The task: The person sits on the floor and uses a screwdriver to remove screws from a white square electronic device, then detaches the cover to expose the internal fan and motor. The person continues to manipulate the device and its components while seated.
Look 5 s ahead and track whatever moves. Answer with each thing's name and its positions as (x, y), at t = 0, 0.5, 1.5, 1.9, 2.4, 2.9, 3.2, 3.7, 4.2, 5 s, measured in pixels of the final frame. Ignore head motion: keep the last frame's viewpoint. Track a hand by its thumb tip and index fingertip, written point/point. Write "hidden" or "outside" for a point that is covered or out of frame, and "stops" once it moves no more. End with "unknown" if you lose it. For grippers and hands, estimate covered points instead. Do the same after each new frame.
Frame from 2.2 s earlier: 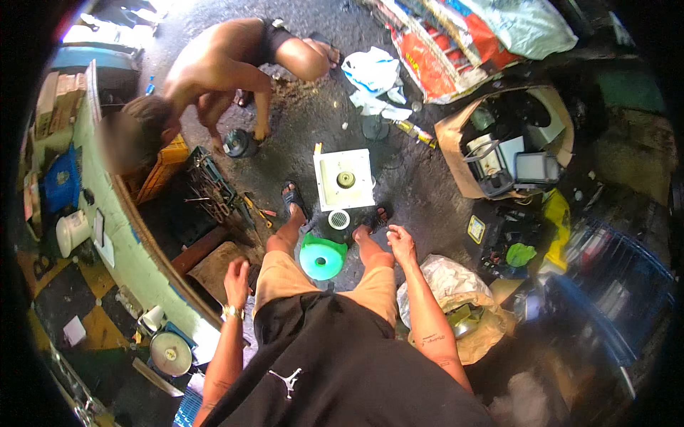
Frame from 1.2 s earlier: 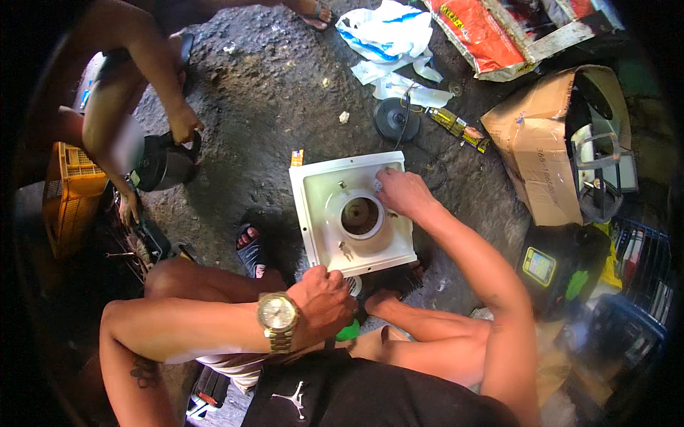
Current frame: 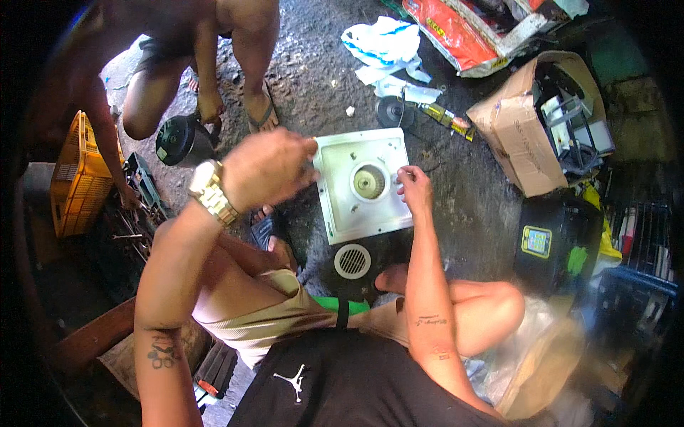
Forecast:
white square exhaust fan housing: (364, 184) (364, 184) (364, 184) (364, 184) (364, 184) (364, 184) (364, 184) (369, 184) (376, 184) (392, 203)
red-handled screwdriver: (229, 260) (229, 260) (229, 260) (229, 260) (231, 258) (169, 164) (487, 177) (444, 214) (487, 209) (481, 207)
left hand: (308, 175)/(302, 160) (301, 167)/(299, 138) (183, 162)/(184, 119) (257, 262)/(259, 264) (246, 252)/(249, 262) (204, 193)/(185, 200) (327, 134)/(306, 149) (335, 178)/(333, 176) (323, 199)/(316, 178) (356, 230)/(347, 204)
right hand: (400, 171)/(400, 170) (362, 223)/(363, 213) (353, 237)/(363, 210) (350, 234)/(362, 215) (368, 229)/(372, 200) (327, 166)/(326, 132) (502, 171)/(489, 153) (439, 227)/(445, 215) (475, 224)/(480, 211) (474, 225)/(479, 210)

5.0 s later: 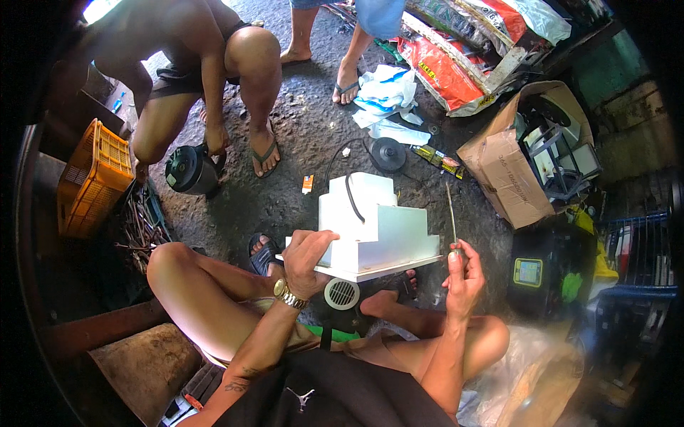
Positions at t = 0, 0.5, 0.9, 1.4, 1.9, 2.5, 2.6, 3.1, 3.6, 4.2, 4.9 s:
white square exhaust fan housing: (369, 230) (363, 237) (345, 246) (345, 241) (343, 240) (345, 239) (346, 239) (350, 233) (359, 234) (354, 226) (352, 226)
red-handled screwdriver: (455, 235) (445, 235) (420, 242) (392, 256) (390, 247) (380, 240) (376, 238) (382, 240) (380, 263) (374, 253) (369, 249)
left hand: (343, 257)/(335, 234) (323, 255)/(329, 231) (311, 249)/(310, 230) (313, 237)/(314, 229) (310, 230)/(307, 228) (312, 230)/(308, 227) (313, 230)/(309, 227) (317, 218)/(313, 213) (338, 197)/(342, 184) (338, 194)/(333, 171) (342, 216)/(346, 205)
right hand: (453, 254)/(459, 241) (443, 256)/(448, 242) (425, 263)/(428, 255) (404, 268)/(409, 261) (398, 253)/(403, 251) (390, 243)/(395, 242) (388, 233)/(392, 233) (391, 239)/(397, 237) (386, 267)/(380, 267) (381, 261)/(387, 262) (379, 260)/(383, 262)

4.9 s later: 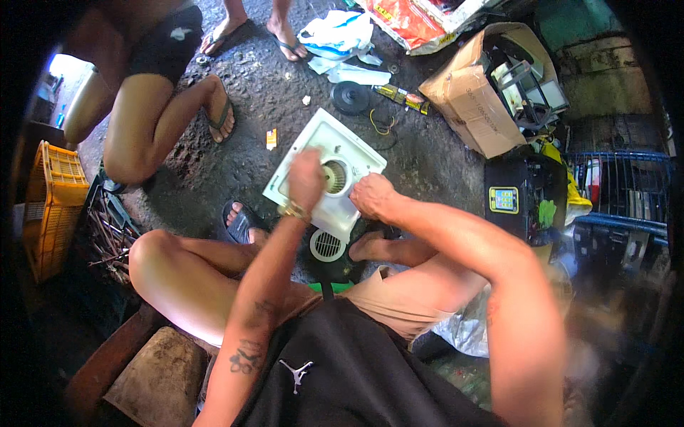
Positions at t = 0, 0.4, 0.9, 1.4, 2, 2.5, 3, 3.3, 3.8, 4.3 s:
white square exhaust fan housing: (328, 173) (320, 163) (314, 165) (328, 170) (314, 170) (315, 172) (326, 170) (316, 170) stops
left hand: (318, 164)/(321, 152) (358, 193)/(357, 190) (353, 189)/(356, 187) (364, 193)/(363, 195) (348, 194)/(351, 191) (349, 194)/(350, 193) (357, 196)/(357, 196) (348, 194)/(346, 190) stops
right hand: (363, 203)/(367, 203) (366, 199)/(370, 194) (360, 186)/(370, 184) (366, 187)/(372, 189) (361, 199)/(359, 192) (357, 196)/(363, 195) (367, 196)/(377, 202) (369, 199)/(369, 195) (356, 196)/(356, 191) (361, 200)/(358, 185)

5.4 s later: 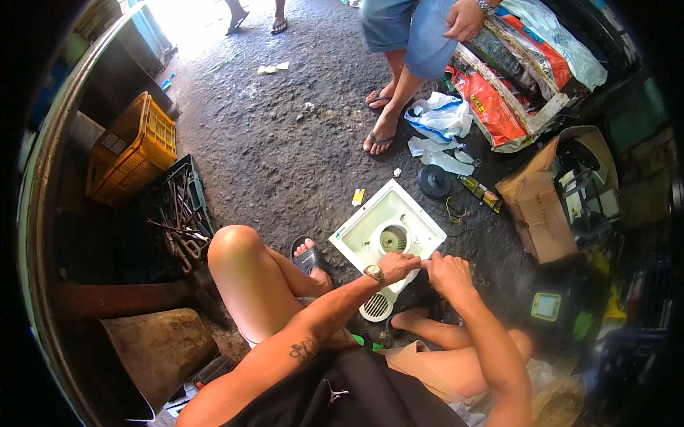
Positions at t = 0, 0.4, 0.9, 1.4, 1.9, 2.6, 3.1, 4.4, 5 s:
red-handled screwdriver: (424, 264) (424, 255) (416, 253) (529, 247) (534, 283) (527, 269) (438, 239) (380, 244) (371, 243)
left hand: (414, 266)/(414, 263) (410, 264)/(410, 260) (403, 258)/(401, 257) (395, 262)/(402, 255) (409, 231)/(409, 231) (443, 158)/(429, 152) (346, 208)/(339, 214) (364, 219)/(357, 217) (367, 219)/(360, 216)
right hand: (425, 267)/(428, 258) (424, 261)/(425, 254) (413, 263)/(419, 247) (524, 246)/(527, 243) (540, 279)/(538, 281) (535, 276)/(537, 271) (446, 244)/(446, 234) (383, 244)/(394, 249) (383, 249)/(385, 247)

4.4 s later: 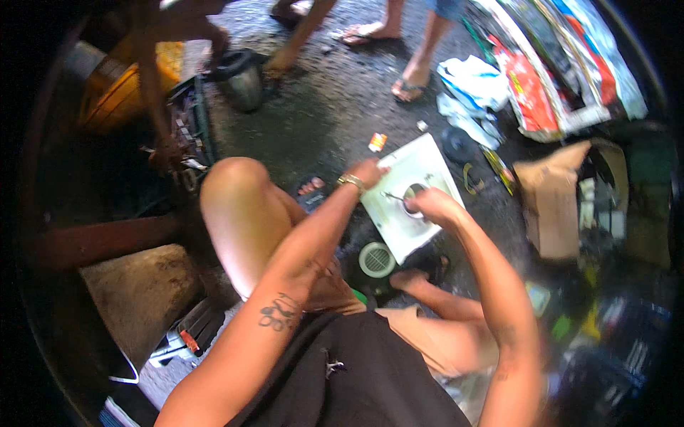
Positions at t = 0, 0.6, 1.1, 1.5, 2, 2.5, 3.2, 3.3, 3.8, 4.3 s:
red-handled screwdriver: (403, 200) (394, 197) (400, 192) (401, 195) (403, 192) (410, 187) (401, 190) (398, 193) (402, 191) (396, 190)
left hand: (386, 169)/(377, 165) (390, 169)/(381, 165) (390, 169)/(380, 163) (397, 169)/(387, 165) (397, 168)/(388, 168) (397, 185)/(401, 171) (400, 197)/(393, 193) (398, 198)/(391, 195) (394, 197)/(392, 193) (393, 195)/(390, 192)
right hand: (407, 201)/(416, 208) (406, 206)/(409, 204) (402, 192)/(407, 198) (416, 202)/(418, 203) (410, 191)/(416, 200) (411, 187)/(424, 175) (405, 184)/(420, 187) (402, 188)/(416, 190) (404, 191)/(415, 192) (407, 197)/(411, 187)

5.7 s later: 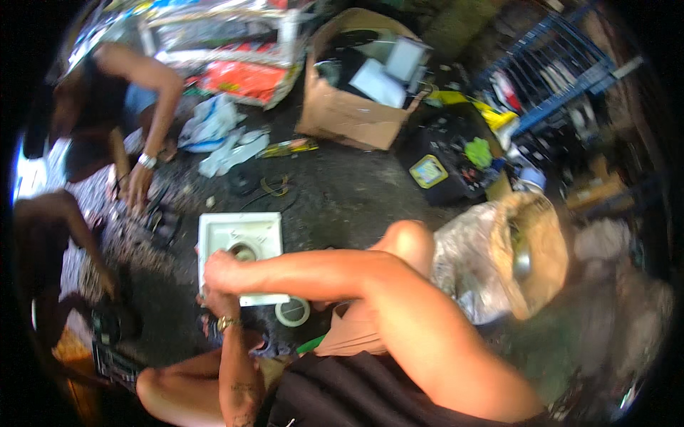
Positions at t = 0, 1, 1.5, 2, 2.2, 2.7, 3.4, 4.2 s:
white square exhaust fan housing: (242, 256) (246, 253) (243, 256) (245, 256) (238, 263) (243, 259) (250, 259) (269, 267)
red-handled screwdriver: hidden hidden hidden hidden hidden (316, 272) (314, 235) (306, 227)
left hand: (234, 282)/(226, 277) (223, 283)/(216, 281) (227, 288)/(210, 280) (233, 285)/(227, 279) (222, 291)/(223, 290) (245, 157)/(220, 140) (207, 279)/(199, 291) (234, 267)/(228, 251)
right hand: (216, 288)/(220, 281) (206, 285)/(205, 277) (206, 297)/(202, 284) (225, 283)/(227, 277) (259, 256)/(255, 249) (327, 256)/(328, 250) (314, 230)/(315, 223) (312, 229)/(305, 222)

